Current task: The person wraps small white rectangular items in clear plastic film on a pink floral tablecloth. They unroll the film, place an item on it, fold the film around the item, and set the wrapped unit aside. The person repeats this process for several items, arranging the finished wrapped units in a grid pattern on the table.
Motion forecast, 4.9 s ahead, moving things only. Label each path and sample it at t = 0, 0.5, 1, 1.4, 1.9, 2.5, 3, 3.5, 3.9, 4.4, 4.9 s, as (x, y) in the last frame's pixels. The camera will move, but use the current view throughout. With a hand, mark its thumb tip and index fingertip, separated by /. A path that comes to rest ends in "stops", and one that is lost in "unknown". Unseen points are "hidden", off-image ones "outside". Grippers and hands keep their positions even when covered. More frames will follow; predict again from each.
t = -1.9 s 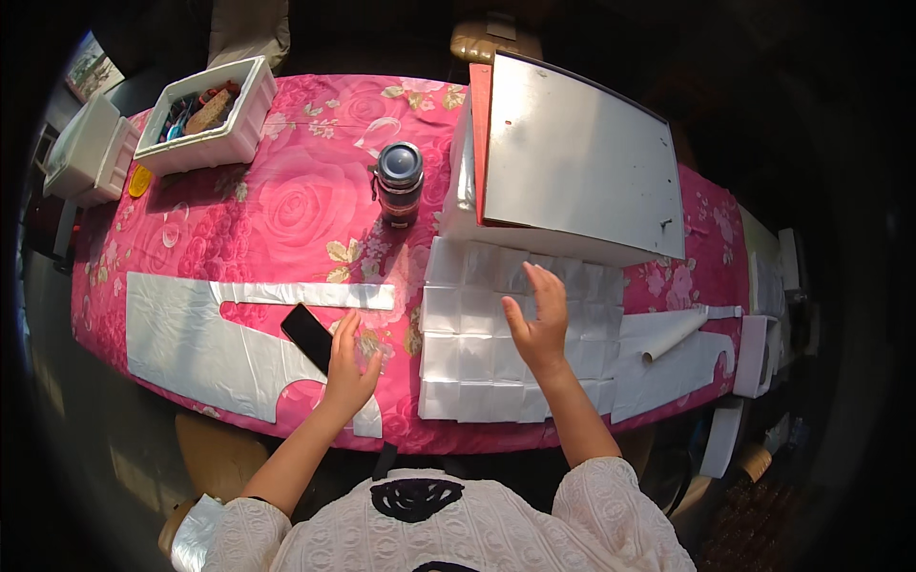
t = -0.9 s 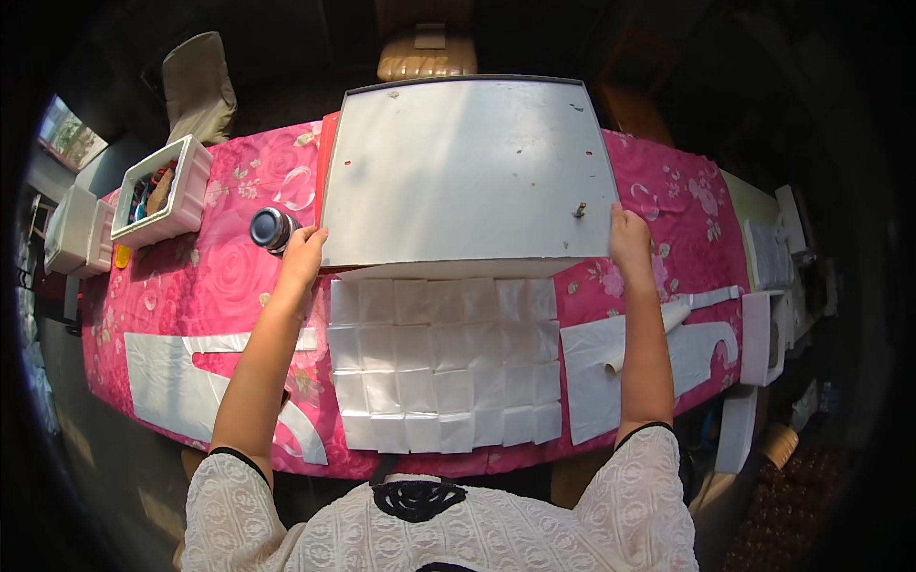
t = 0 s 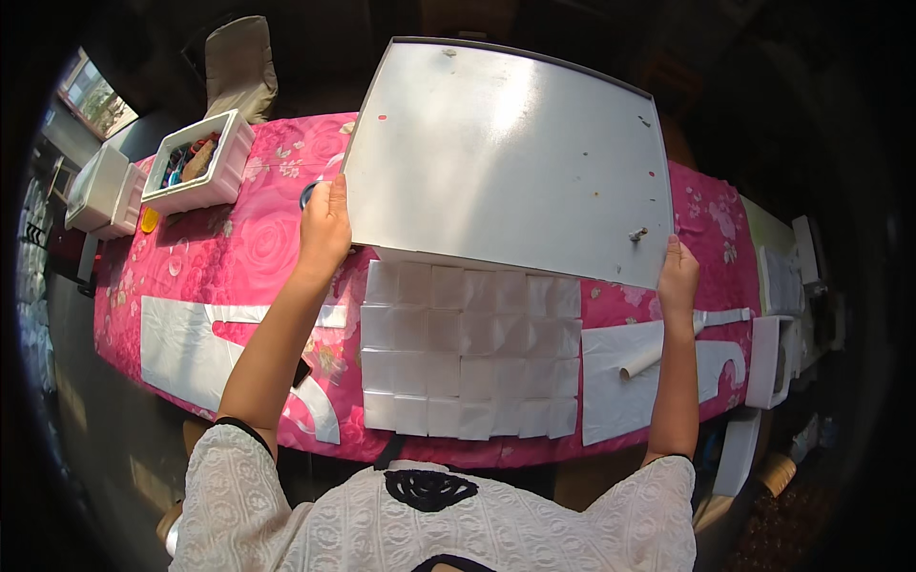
gray metal panel: (508, 157) (219, 318) (186, 364) (196, 354) (209, 352) (191, 350) stops
red printed board: (492, 163) (492, 163) (492, 163) (492, 163) (492, 163) (492, 163) (494, 177) (500, 180) (504, 153) (479, 85) (327, 37)
brown cardboard sheet: hidden hidden hidden hidden hidden hidden hidden (519, 296) (537, 274) (551, 244) (533, 155)
left hand: (332, 177)/(340, 195) (179, 412)/(196, 395) (199, 456)/(212, 444) (204, 442)/(218, 433) (213, 424)/(219, 432) (337, 255)/(334, 242) (351, 183)/(369, 187) (360, 198)/(358, 193) (369, 174)/(376, 181) (322, 111)/(338, 116) (147, 163)/(164, 151)
right hand: (673, 233)/(659, 246) (368, 313)/(386, 296) (218, 301)/(232, 297) (221, 290)/(235, 285) (222, 332)/(229, 318) (609, 226)/(629, 225) (622, 198)/(622, 211) (634, 221)/(635, 233) (641, 185)/(641, 200) (645, 135)/(624, 154) (643, 153)/(629, 177)

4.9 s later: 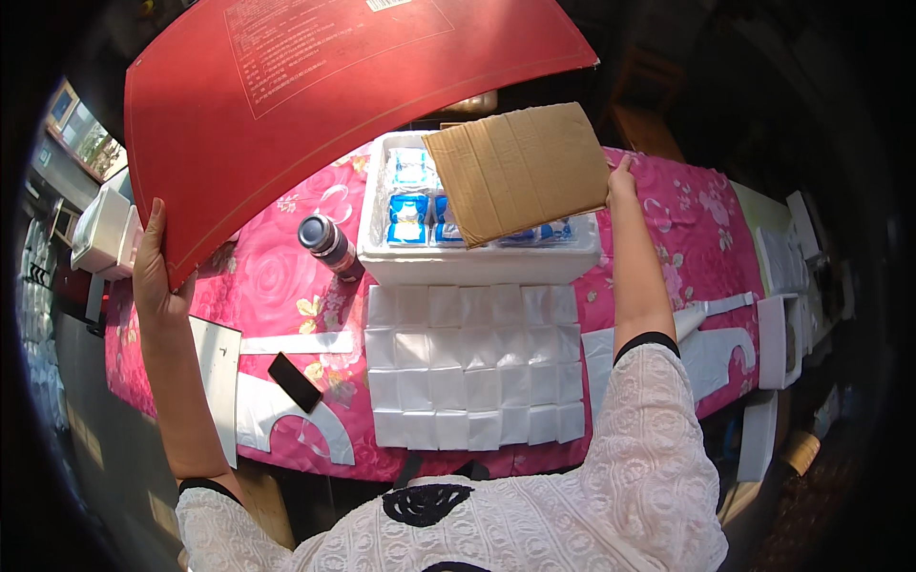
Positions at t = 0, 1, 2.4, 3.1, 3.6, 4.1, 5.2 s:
red printed board: (308, 79) (480, 401) (472, 361) stops
brown cardboard sheet: (518, 169) (501, 186) stops
left hand: (155, 203)/(169, 192) (379, 444)/(366, 431) (367, 388)/(348, 379) (345, 308)/(369, 313) (335, 328)/(358, 336) (343, 368)/(367, 372) (346, 404)/(370, 406)
right hand: (624, 153)/(614, 178) (610, 406)/(606, 406) (581, 363)/(592, 359) (577, 301)/(552, 308) (593, 330)/(577, 333) (584, 364)/(559, 367) (586, 398)/(566, 396)

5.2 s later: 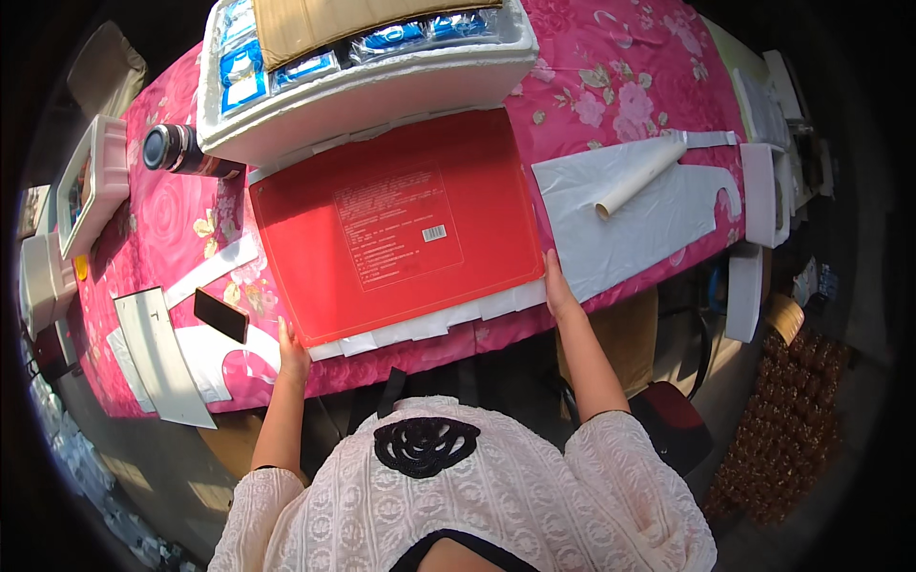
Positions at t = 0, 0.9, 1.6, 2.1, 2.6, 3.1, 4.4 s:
red printed board: (396, 229) (396, 229) (396, 229) (396, 230) (399, 234) (398, 236) (351, 242)
left hand: (278, 318)/(305, 309) (320, 344)/(363, 312) (327, 352)/(392, 340) (292, 312)/(284, 302) (295, 307)/(286, 297) (323, 303)/(287, 289) (263, 393)/(234, 389)
right hand: (551, 248)/(527, 245) (558, 291)/(515, 272) (500, 306)/(443, 318) (536, 238)/(542, 230) (539, 240)/(549, 234) (526, 244)/(554, 224) (341, 312)/(329, 266)

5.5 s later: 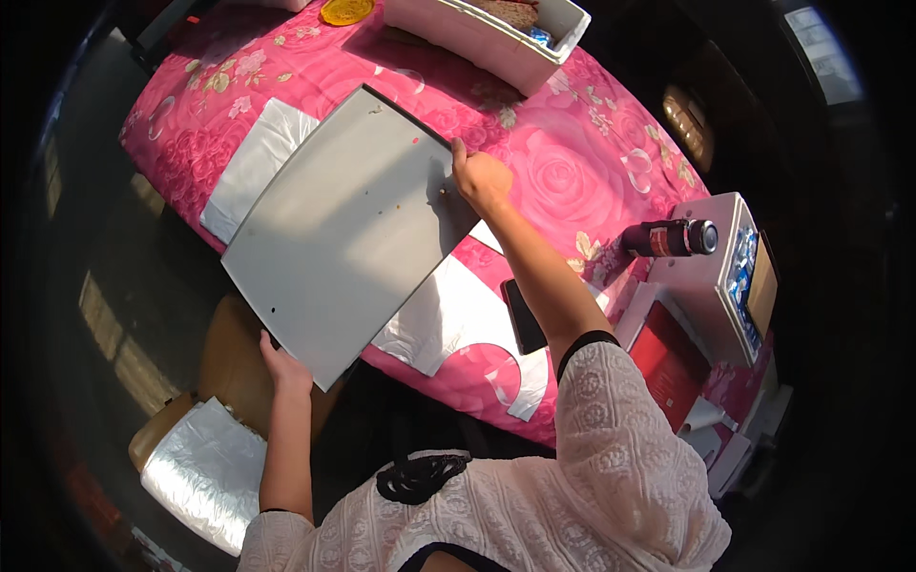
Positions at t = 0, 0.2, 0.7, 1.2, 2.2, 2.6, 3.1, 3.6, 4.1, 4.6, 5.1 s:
gray metal panel: (348, 232) (353, 235) (627, 394) (649, 389) (640, 374) (637, 373) (647, 376) stops
left hand: (262, 329)/(290, 317) (226, 360)/(252, 339) (513, 398)/(518, 383) (599, 371)/(594, 367) (593, 361)/(570, 352) (590, 362)/(567, 349) (618, 397)/(644, 354) (607, 403)/(633, 347) stops
right hand: (460, 144)/(470, 174) (522, 200)/(504, 228) (671, 439)/(648, 437) (679, 425)/(659, 427) (665, 417)/(655, 427) (665, 419)/(656, 428) (649, 404)/(675, 373) (639, 413)/(666, 366) unknown

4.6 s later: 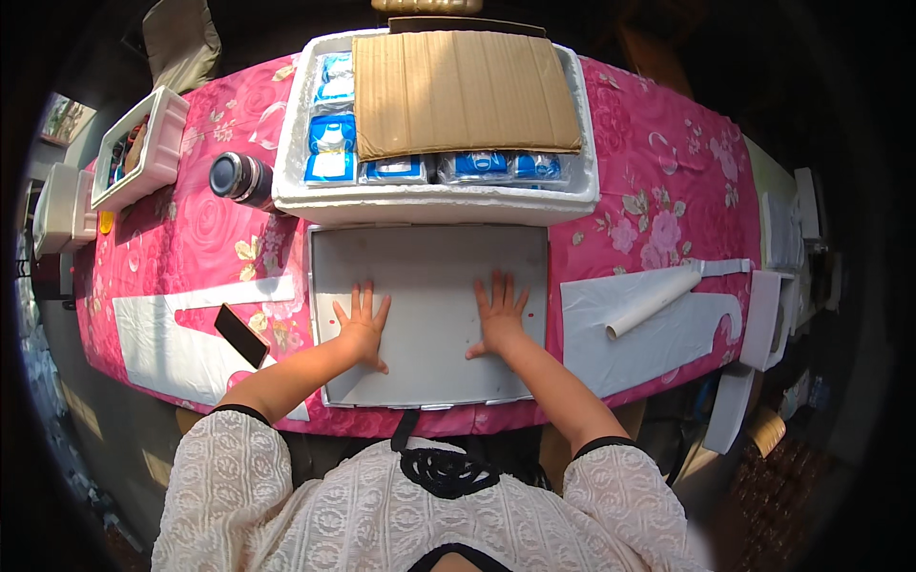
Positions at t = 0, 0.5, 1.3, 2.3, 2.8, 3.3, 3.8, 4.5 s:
black smartphone: (240, 335) (240, 335) (240, 335) (240, 335) (239, 333) (238, 328) (289, 321) (458, 277)

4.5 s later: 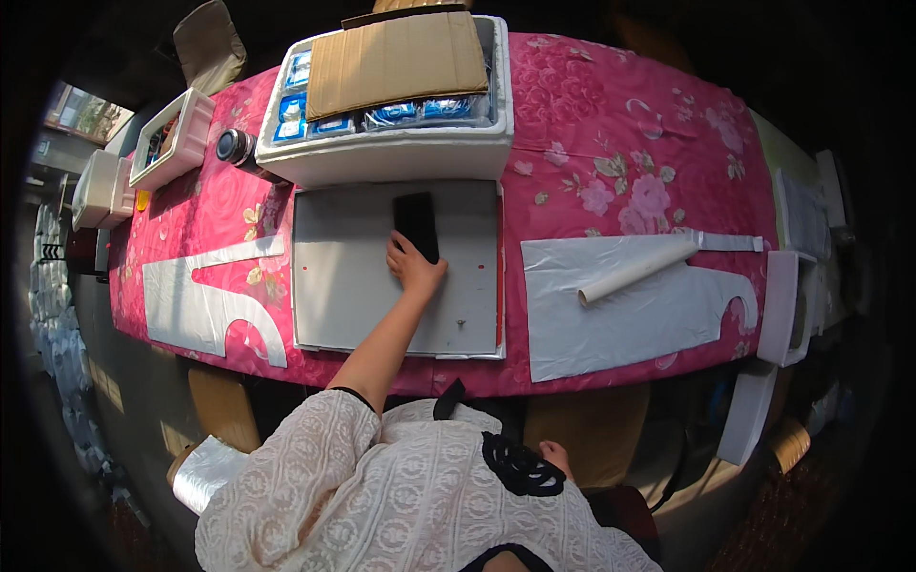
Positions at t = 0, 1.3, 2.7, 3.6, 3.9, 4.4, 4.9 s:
white film roll: (640, 267) (640, 267) (640, 267) (644, 300) (654, 296) (715, 305) (708, 300)
left hand: (441, 259)/(392, 231) (361, 452)/(360, 445) (483, 390)/(475, 380) (566, 346)/(556, 310) (569, 337)/(563, 302) (534, 420)/(534, 415) (512, 412)/(506, 406)
right hand: (537, 442)/(539, 442) (545, 427)/(546, 427) (630, 344)/(640, 325) (643, 345)/(656, 308) (650, 326)/(662, 290) (704, 306)/(725, 285) (702, 301)/(721, 278)

